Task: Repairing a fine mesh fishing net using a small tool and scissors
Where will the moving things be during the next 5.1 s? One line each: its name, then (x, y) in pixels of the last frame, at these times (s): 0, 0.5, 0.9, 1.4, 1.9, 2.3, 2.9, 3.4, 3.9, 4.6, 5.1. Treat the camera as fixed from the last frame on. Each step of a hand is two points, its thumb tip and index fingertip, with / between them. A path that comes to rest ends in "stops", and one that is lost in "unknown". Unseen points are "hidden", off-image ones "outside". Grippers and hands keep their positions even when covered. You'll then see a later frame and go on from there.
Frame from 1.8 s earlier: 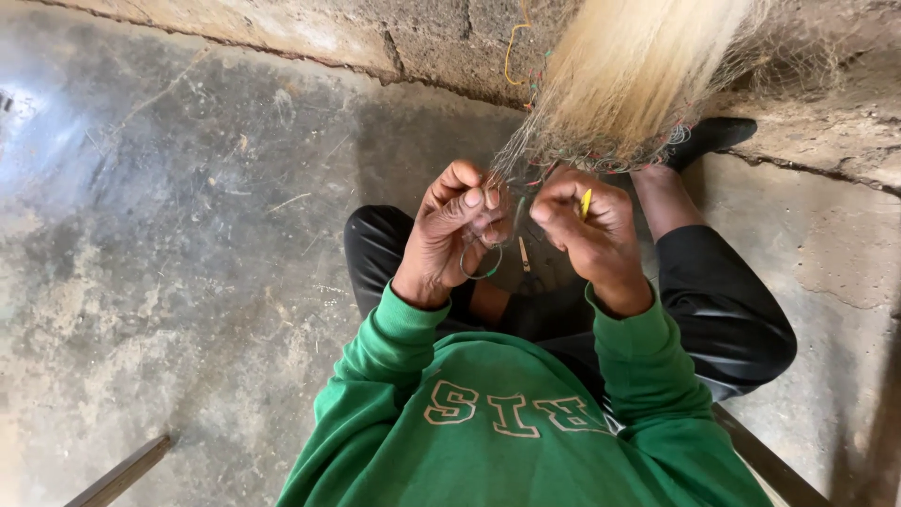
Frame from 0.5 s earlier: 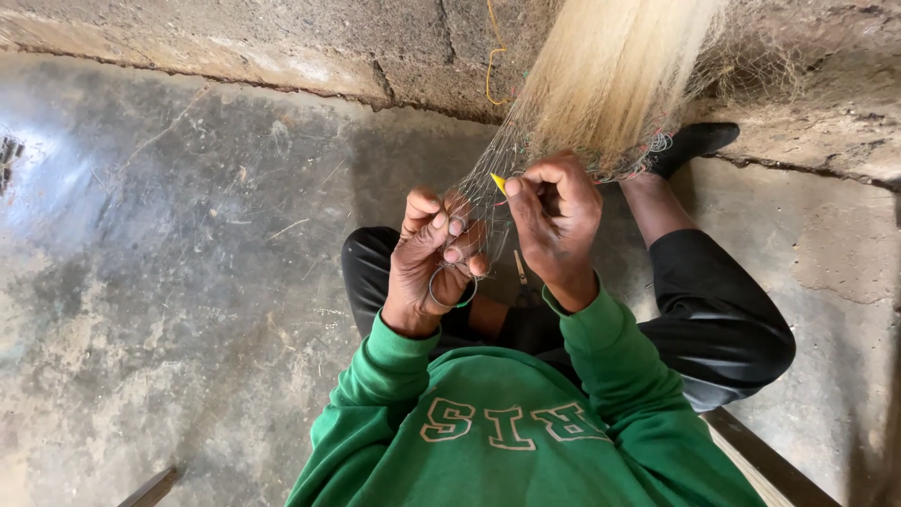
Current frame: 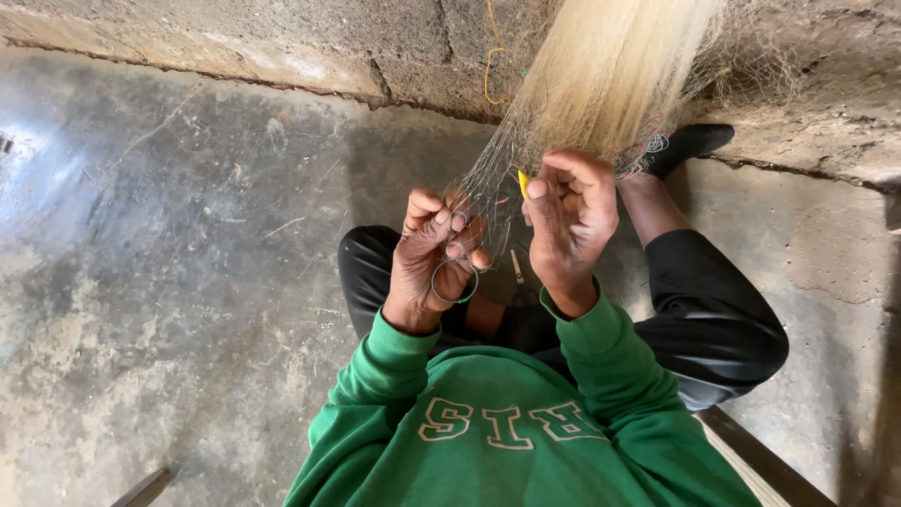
yellow netting needle: (525, 189) (610, 259) (674, 397) (450, 331) (523, 211) (507, 214) (611, 355) (522, 338) (511, 366) (507, 190) (500, 182)
pale fine mesh fishing net: (605, 92) (596, 93) (594, 95) (599, 102) (601, 97) (586, 95) (583, 95) (583, 104) (580, 103) (590, 94) (583, 94)
left hand: (446, 216)/(439, 206) (444, 216)/(444, 203) (431, 218)/(439, 201) (513, 228)/(492, 237) (433, 197)/(501, 214) (436, 204)/(504, 217) (456, 220)/(452, 212) (455, 228)/(456, 223) (473, 228)/(467, 230) (437, 175)/(495, 212) (455, 177)/(498, 220)
right hand: (536, 182)/(547, 164) (627, 292)/(623, 270) (707, 435)/(699, 421) (398, 386)/(406, 385) (523, 207)/(516, 198) (495, 206)/(500, 209) (582, 351)/(581, 350) (515, 339)/(508, 337) (499, 364)/(490, 366) (530, 199)/(496, 165) (506, 189)/(498, 170)

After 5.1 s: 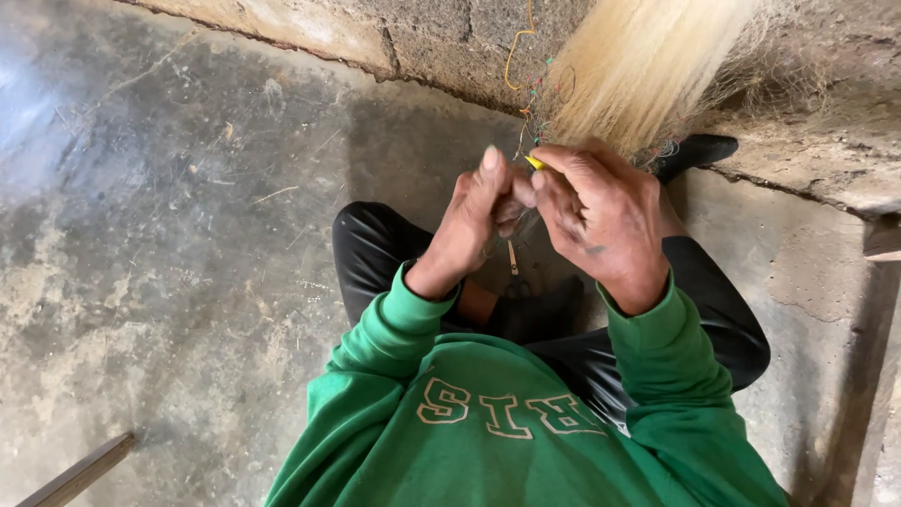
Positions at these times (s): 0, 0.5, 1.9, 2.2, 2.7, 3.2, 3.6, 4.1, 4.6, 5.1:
yellow netting needle: (539, 165) (750, 241) (577, 204) (583, 199) (557, 202) (555, 218) (564, 218) (567, 218) (552, 222) (552, 211)
pale fine mesh fishing net: (641, 82) (637, 85) (629, 95) (629, 94) (626, 93) (618, 89) (628, 91) (638, 95) (650, 96) (651, 90)
left hand: (494, 154)/(529, 205) (525, 183)/(519, 191) (509, 204)/(495, 191) (501, 199)/(485, 191) (501, 201)/(481, 191) (500, 207)/(481, 195) (506, 215)/(488, 202) (498, 200)/(477, 199) (515, 211)/(492, 181) (499, 184)/(479, 173)
right hand: (545, 172)/(540, 152) (813, 254)/(796, 235) (538, 204)/(544, 210) (540, 203)/(554, 215) (550, 201)/(546, 198) (537, 223)/(546, 212) (535, 226)/(538, 199) (542, 222)/(547, 229) (523, 220)/(528, 225) (525, 207)/(529, 217)

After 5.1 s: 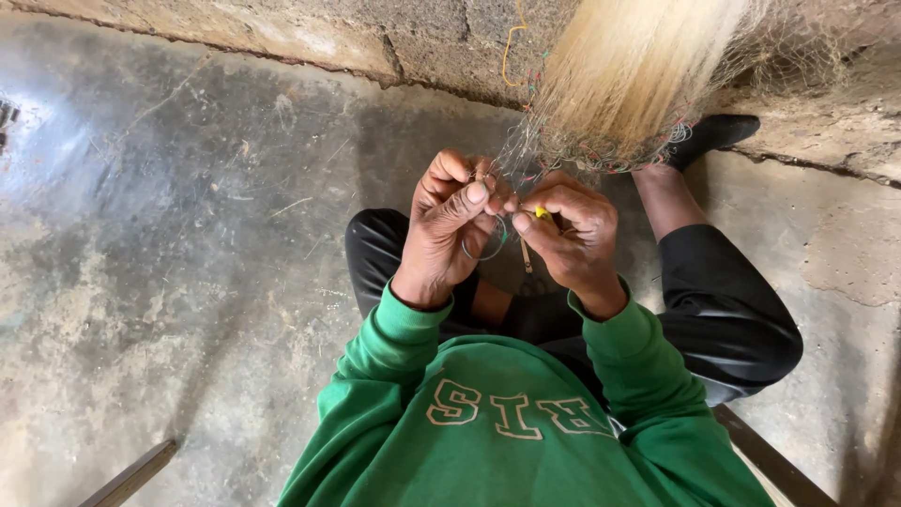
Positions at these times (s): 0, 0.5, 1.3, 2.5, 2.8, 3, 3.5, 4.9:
yellow netting needle: (542, 213) (541, 214) (582, 173) (581, 232) (567, 219) (549, 210) (453, 213) (419, 211)
pale fine mesh fishing net: (633, 82) (628, 82) (620, 79) (643, 59) (666, 29) (655, 14) (555, 52) (502, 68)
left hand: (484, 190)/(465, 180) (480, 183)/(459, 182) (485, 183)/(462, 187) (481, 172)/(460, 174) (513, 164)/(485, 151) (494, 147)/(469, 132) (434, 133)/(412, 110) (398, 100)/(384, 98)
right hand: (514, 211)/(520, 220) (506, 216)/(515, 220) (533, 179)/(536, 183) (538, 208)/(539, 216) (533, 199)/(534, 204) (522, 185)/(521, 192) (430, 191)/(428, 189) (394, 210)/(401, 183)

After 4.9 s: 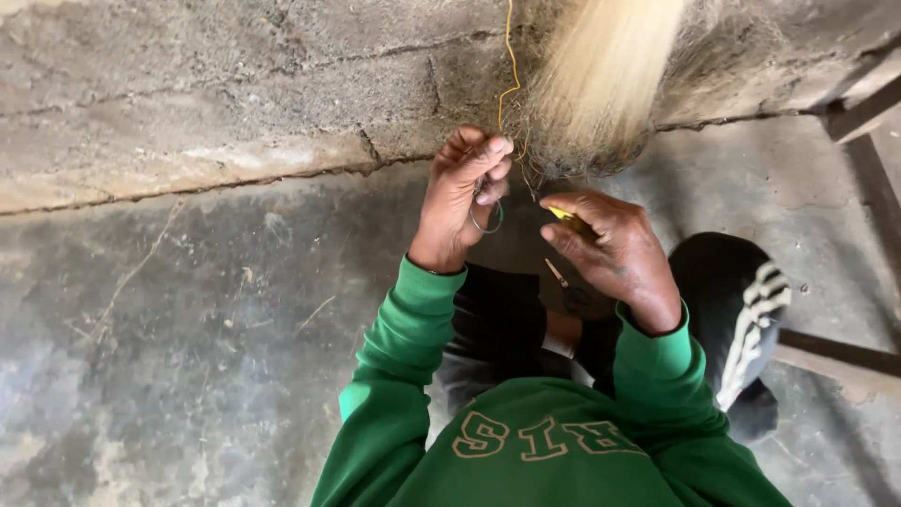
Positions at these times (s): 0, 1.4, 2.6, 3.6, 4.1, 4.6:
yellow netting needle: (569, 218) (671, 174) (671, 216) (667, 187) (683, 199) (672, 190)
pale fine mesh fishing net: (598, 85) (646, 93) (643, 79) (659, 43) (658, 50) (663, 31)
left hand: (504, 140)/(486, 145) (555, 158)/(546, 150) (597, 174)/(573, 154) (582, 176)/(558, 156) (559, 172)/(544, 156) (574, 190)/(551, 165)
right hand: (543, 227)/(541, 203) (627, 168)/(620, 176) (628, 203)/(627, 206) (644, 187)/(628, 190) (704, 174)/(678, 195) (678, 182)/(648, 174)

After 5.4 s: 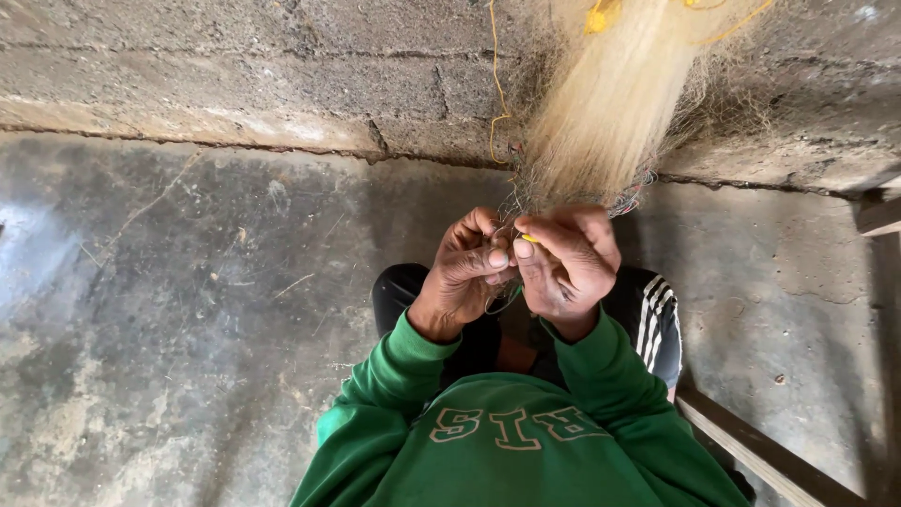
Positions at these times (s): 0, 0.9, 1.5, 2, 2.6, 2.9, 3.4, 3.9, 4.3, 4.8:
yellow netting needle: (532, 239) (479, 366) (525, 269) (539, 299) (558, 345) (532, 352) (566, 372) (530, 348) (506, 385) (525, 246)
pale fine mesh fishing net: (612, 110) (580, 121) (579, 125) (571, 121) (587, 119) (580, 120) (585, 128) (612, 123) (609, 126) (592, 132)
left hand: (507, 259)/(492, 237) (503, 262)/(483, 239) (513, 263)/(500, 230) (511, 252)/(492, 226) (501, 247)/(480, 224) (501, 251)/(479, 228) (493, 258)/(478, 236) (484, 234)/(482, 240) (514, 268)/(494, 254) (480, 233)/(477, 240)
right hand: (520, 241)/(526, 224) (479, 338)/(471, 349) (518, 272)/(529, 259) (524, 296)/(530, 289) (551, 372)/(552, 373) (531, 351)/(522, 354) (553, 370)/(547, 372) (514, 364)/(508, 358) (498, 388)/(493, 389) (524, 244)/(523, 244)

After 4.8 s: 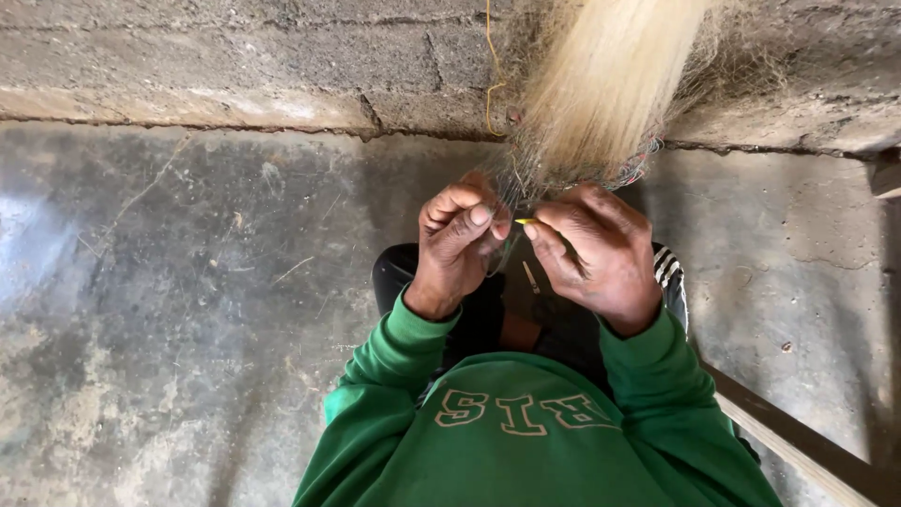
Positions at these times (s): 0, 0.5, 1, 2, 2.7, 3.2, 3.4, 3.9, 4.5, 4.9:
yellow netting needle: (531, 223) (531, 225) (570, 246) (542, 305) (553, 220) (607, 226) (589, 220) (604, 201) (597, 231) (604, 240)
pale fine mesh fishing net: (602, 96) (601, 94) (604, 91) (616, 101) (618, 91) (606, 98) (599, 95) (600, 97) (584, 112) (583, 112)
left hand: (483, 210)/(480, 217) (488, 205)/(493, 221) (510, 193)/(510, 202) (496, 216)/(476, 191) (492, 225)/(484, 206) (493, 217)/(470, 195) (502, 223)/(481, 203) (504, 228)/(480, 207) (527, 223)/(485, 205) (538, 235)/(505, 216)
right hand: (530, 221)/(529, 221) (529, 219)/(535, 223) (572, 262)/(569, 245) (544, 310)/(529, 305) (566, 208)/(551, 208) (629, 217)/(612, 211) (598, 215)/(585, 210) (554, 202)/(548, 205) (545, 227)/(547, 224) (559, 239)/(562, 236)

